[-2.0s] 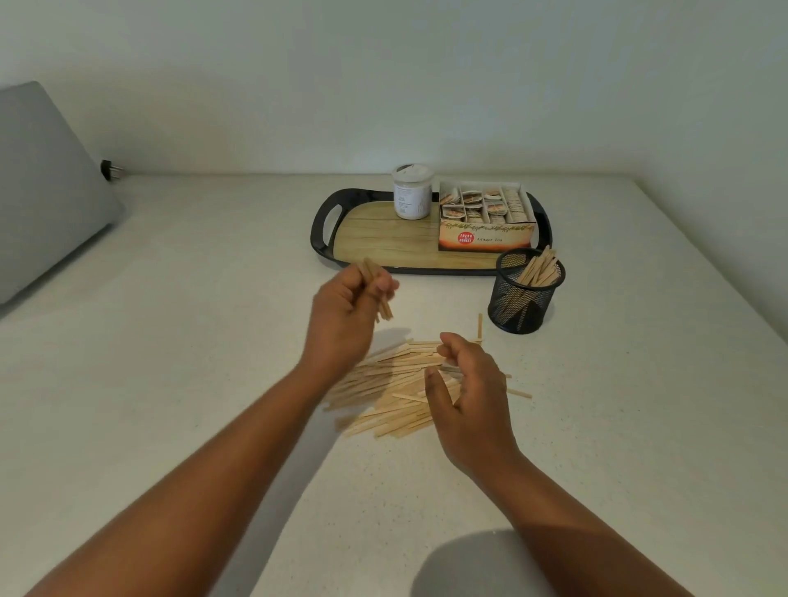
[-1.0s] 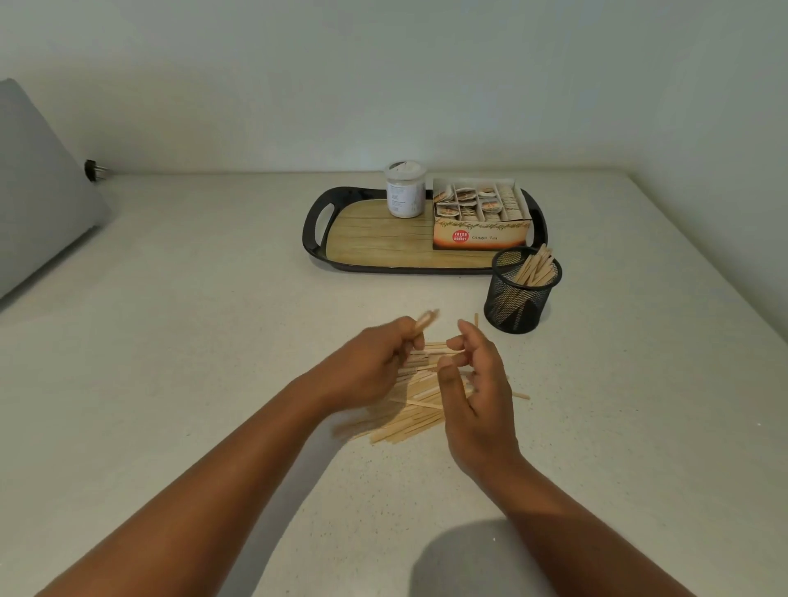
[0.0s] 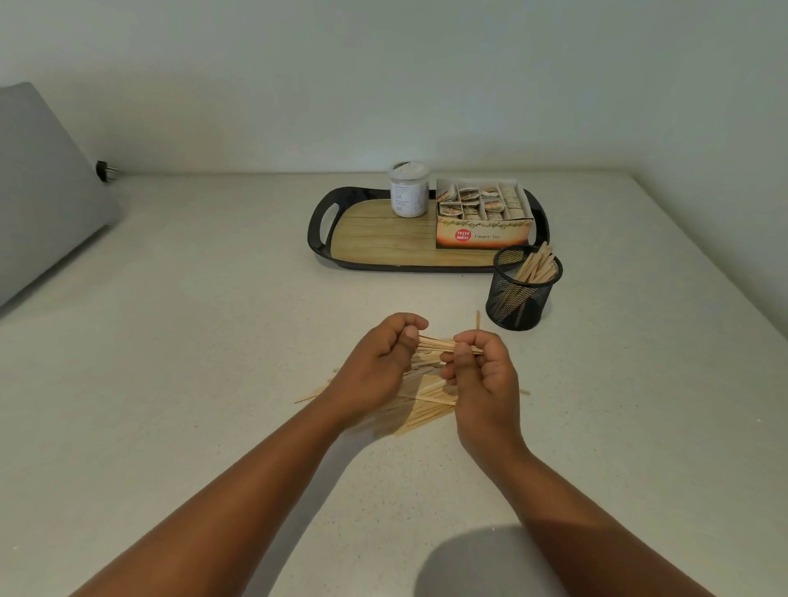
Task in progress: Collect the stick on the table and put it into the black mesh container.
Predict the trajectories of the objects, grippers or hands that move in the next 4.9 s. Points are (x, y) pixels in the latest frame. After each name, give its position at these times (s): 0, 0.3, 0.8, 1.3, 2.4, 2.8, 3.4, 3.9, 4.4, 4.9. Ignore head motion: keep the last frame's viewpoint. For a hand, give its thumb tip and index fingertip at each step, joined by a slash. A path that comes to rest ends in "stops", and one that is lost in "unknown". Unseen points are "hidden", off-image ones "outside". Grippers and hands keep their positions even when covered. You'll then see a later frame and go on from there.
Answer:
bunch of wooden stir sticks: (440, 345) (444, 346) (454, 346) (466, 226) (526, 265) hidden hidden hidden hidden hidden
bunch of wooden stir sticks: hidden hidden hidden hidden hidden hidden (400, 358) (406, 357) (407, 345) (386, 310)
left hand: (413, 329)/(427, 326) (428, 342)/(433, 352) (431, 350)/(457, 343) (468, 234)/(480, 227) (513, 235)/(521, 224) (438, 320)/(442, 309) (389, 364)/(391, 359) (390, 352)/(398, 351) (386, 347)/(391, 320) (359, 318)/(376, 293)
right hand: (462, 341)/(453, 336) (469, 340)/(458, 339) (458, 343)/(463, 324) (424, 370)/(425, 353) (425, 369)/(426, 357) (430, 372)/(430, 357) (428, 370)/(431, 354) (433, 367)/(436, 340) (441, 343)/(425, 335) (436, 330)/(431, 316)

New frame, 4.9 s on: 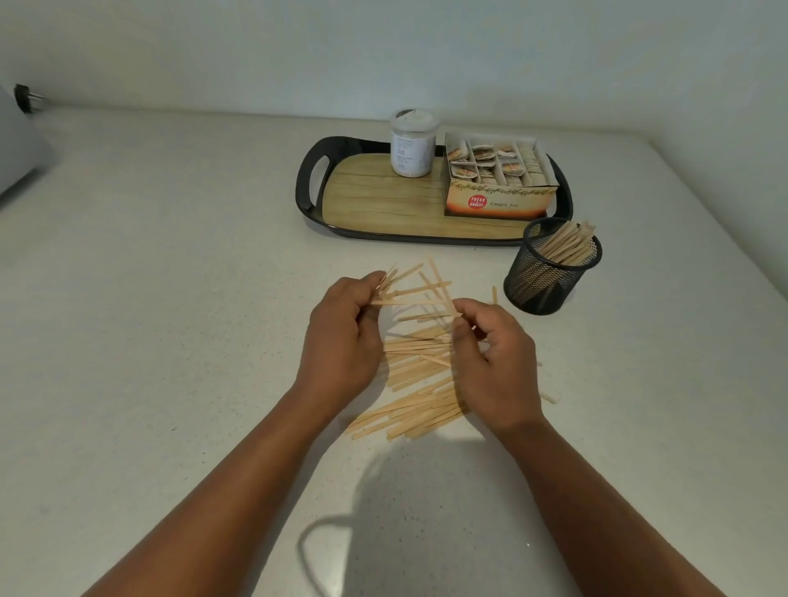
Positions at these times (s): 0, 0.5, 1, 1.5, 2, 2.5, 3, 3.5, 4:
bunch of wooden stir sticks: (400, 293) (408, 305) (395, 287) (408, 295) (407, 319) (412, 307) (408, 296) (420, 317) (429, 321)
left hand: (368, 302)/(389, 272) (412, 313)/(430, 293) (399, 291)/(417, 272) (416, 299)/(430, 280) (397, 280)/(439, 303) (422, 284)/(456, 308) (430, 271)/(409, 259) (419, 304)/(424, 288) (425, 318)/(434, 309)
right hand: (459, 318)/(450, 300) (417, 343)/(417, 312) (403, 342)/(409, 337) (427, 331)/(424, 319) (421, 337)/(420, 326) (423, 329)/(424, 326) (420, 333)/(428, 334) (430, 328)/(428, 323) (434, 333)/(449, 332)

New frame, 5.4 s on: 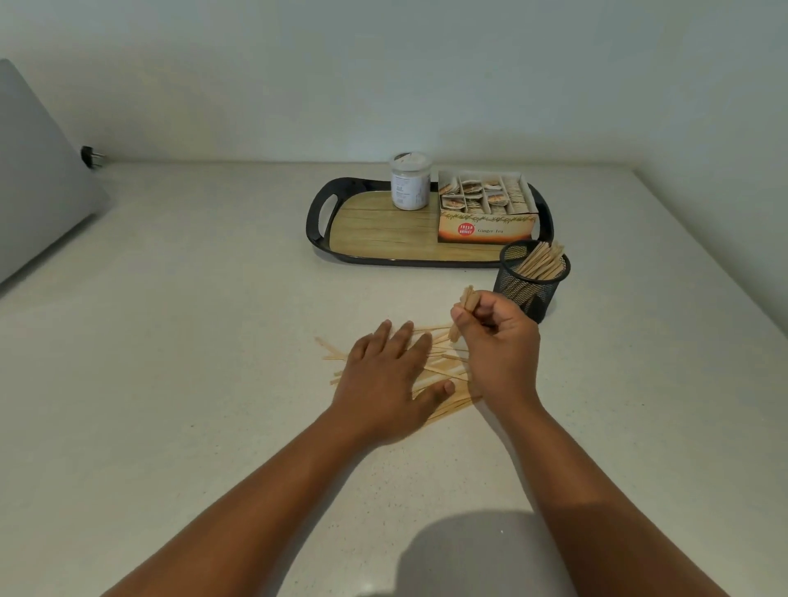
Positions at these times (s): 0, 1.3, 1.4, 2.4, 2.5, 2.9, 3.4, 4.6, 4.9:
bunch of wooden stir sticks: (462, 314) (519, 269) (517, 268) hidden hidden hidden hidden hidden hidden
bunch of wooden stir sticks: hidden hidden hidden (421, 354) (410, 355) (409, 356) (414, 355) (426, 336) (426, 336)
left hand: (450, 379)/(428, 331) (446, 377)/(429, 329) (445, 377)/(428, 329) (408, 338)/(406, 321) (400, 363)/(384, 326) (387, 363)/(383, 342) (391, 359)/(411, 341) (402, 337)/(420, 327) (397, 335)/(428, 314)
right hand: (458, 309)/(460, 301) (536, 244)/(540, 224) (538, 247)/(535, 230) (446, 344)/(434, 350) (446, 344)/(438, 338) (444, 354)/(437, 349) (439, 351)/(428, 351) (441, 334)/(432, 325) (431, 342)/(422, 330)

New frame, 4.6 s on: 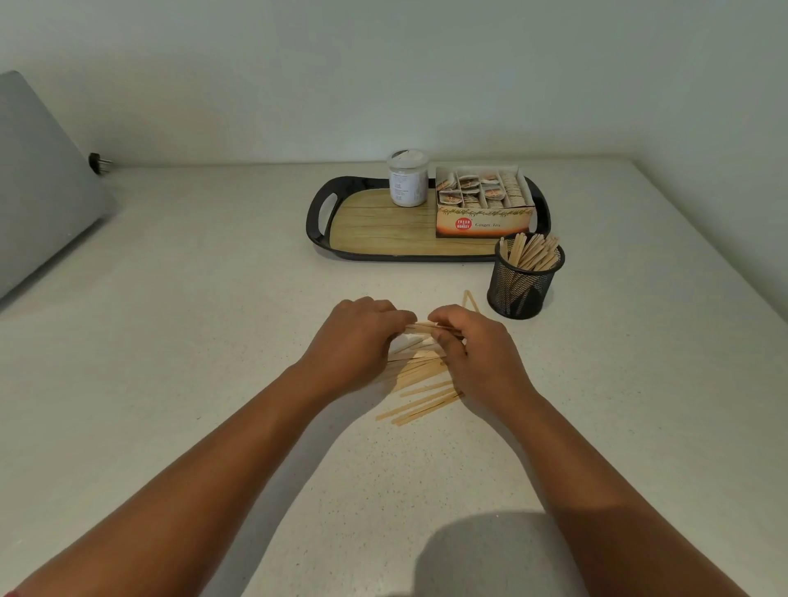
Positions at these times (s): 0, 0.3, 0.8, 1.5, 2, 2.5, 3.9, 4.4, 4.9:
bunch of wooden stir sticks: (422, 329) (422, 329) (411, 313) (407, 305) (402, 305) (405, 303) (411, 314) (415, 319) (417, 324)
left hand: (399, 330)/(416, 320) (394, 328)/(424, 307) (399, 310)/(397, 291) (387, 283)/(355, 275) (388, 284)/(401, 278) (387, 287)/(397, 274) (396, 306)/(406, 296) (400, 305)/(406, 305) (396, 300)/(409, 313)
right hand: (437, 326)/(428, 318) (427, 335)/(418, 322) (433, 330)/(431, 325) (420, 329)/(420, 325) (416, 330)/(411, 327) (422, 326)/(417, 323) (422, 330)/(418, 322) stops

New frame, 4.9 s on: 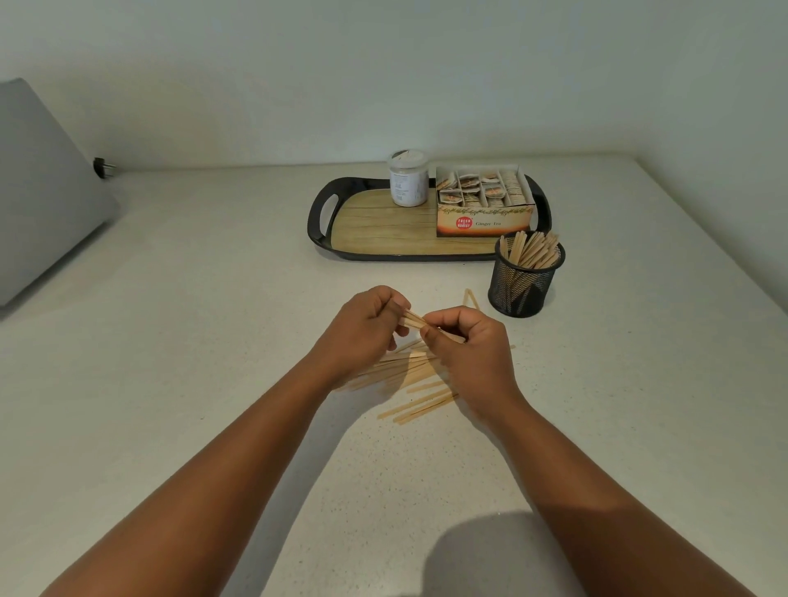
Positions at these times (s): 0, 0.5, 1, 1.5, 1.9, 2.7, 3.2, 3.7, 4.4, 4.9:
bunch of wooden stir sticks: (417, 322) (416, 325) (412, 318) (419, 325) (417, 324) (413, 318) (465, 223) (534, 249) (530, 253) hidden
left hand: (397, 299)/(410, 312) (398, 315)/(406, 309) (388, 308)/(393, 301) (401, 304)/(413, 311) (402, 302)/(412, 312) (393, 308)/(400, 303) (450, 204)/(462, 201) (518, 247)/(529, 251) (493, 248)/(510, 241) (414, 352)/(409, 331)
right hand: (423, 327)/(422, 316) (422, 329)/(421, 320) (426, 326)/(426, 319) (426, 330)/(423, 323) (427, 322)/(421, 319) (423, 322)/(423, 313) (406, 359)/(427, 319) (404, 359)/(428, 318) (403, 358)/(428, 319) (434, 345)/(438, 330)

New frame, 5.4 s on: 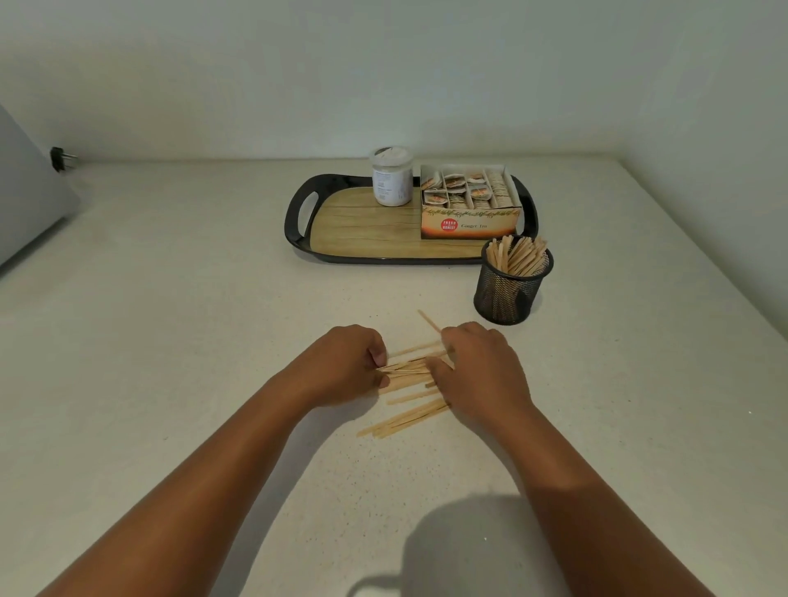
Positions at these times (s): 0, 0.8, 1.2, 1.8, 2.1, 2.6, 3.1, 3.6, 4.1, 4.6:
bunch of wooden stir sticks: (408, 366) (405, 358) (407, 356) (388, 343) (363, 301) (372, 319) (417, 365) (415, 376) (376, 331) (375, 335)
left hand: (386, 377)/(384, 365) (373, 353)/(381, 355) (384, 359)/(396, 346) (371, 346)/(383, 349) (360, 310)/(380, 313) (370, 313)/(388, 306) (429, 382)/(408, 386) (397, 392)/(393, 398) (400, 322)/(403, 333) (365, 311)/(383, 324)
right hand: (426, 353)/(439, 341) (437, 350)/(441, 331) (415, 363)/(431, 346) (436, 352)/(436, 359) (426, 335)/(417, 340) (408, 348)/(409, 343) (453, 381)/(448, 375) (453, 372)/(443, 370) (420, 337)/(413, 337) (409, 343)/(413, 328)

